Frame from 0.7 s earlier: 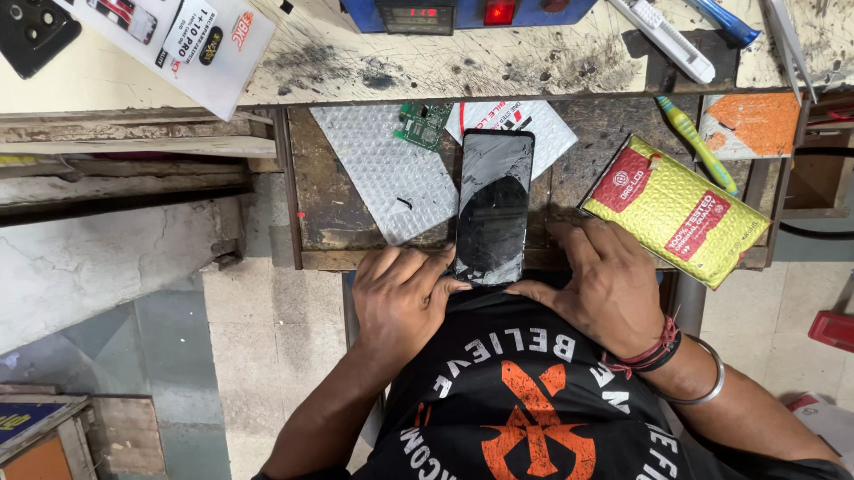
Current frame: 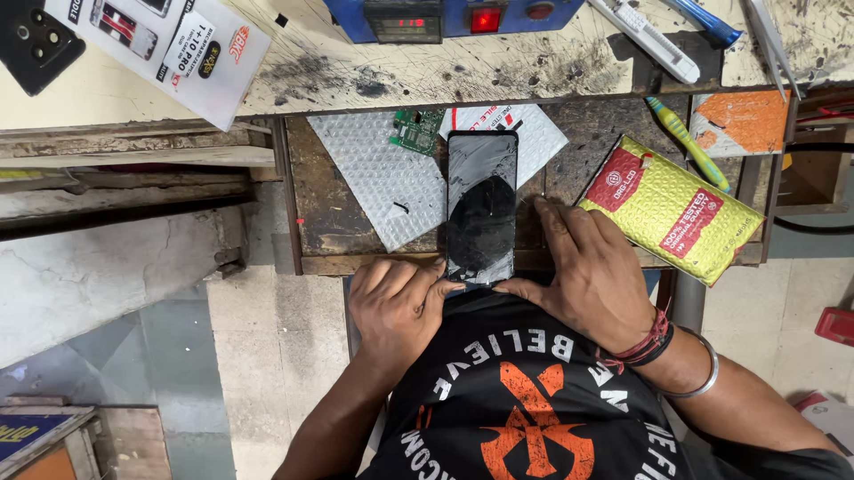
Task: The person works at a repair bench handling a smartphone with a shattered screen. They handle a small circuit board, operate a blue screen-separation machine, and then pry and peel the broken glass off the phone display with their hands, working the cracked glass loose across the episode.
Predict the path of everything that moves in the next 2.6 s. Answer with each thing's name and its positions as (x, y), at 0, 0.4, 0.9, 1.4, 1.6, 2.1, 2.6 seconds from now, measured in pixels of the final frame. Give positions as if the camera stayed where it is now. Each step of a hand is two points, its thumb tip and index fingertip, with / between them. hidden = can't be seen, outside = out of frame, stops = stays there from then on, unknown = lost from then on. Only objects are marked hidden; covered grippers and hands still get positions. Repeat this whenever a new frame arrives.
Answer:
left hand: (454, 279)/(441, 265) (457, 287)/(429, 275) (470, 289)/(427, 273) (474, 286)/(431, 251) (476, 286)/(435, 243) (457, 285)/(432, 241) (456, 288)/(438, 243)
right hand: (501, 288)/(541, 197) (500, 292)/(528, 214) (511, 290)/(533, 223) (517, 289)/(536, 239) (516, 291)/(535, 244) (592, 244)/(590, 229) (683, 234)/(643, 230)

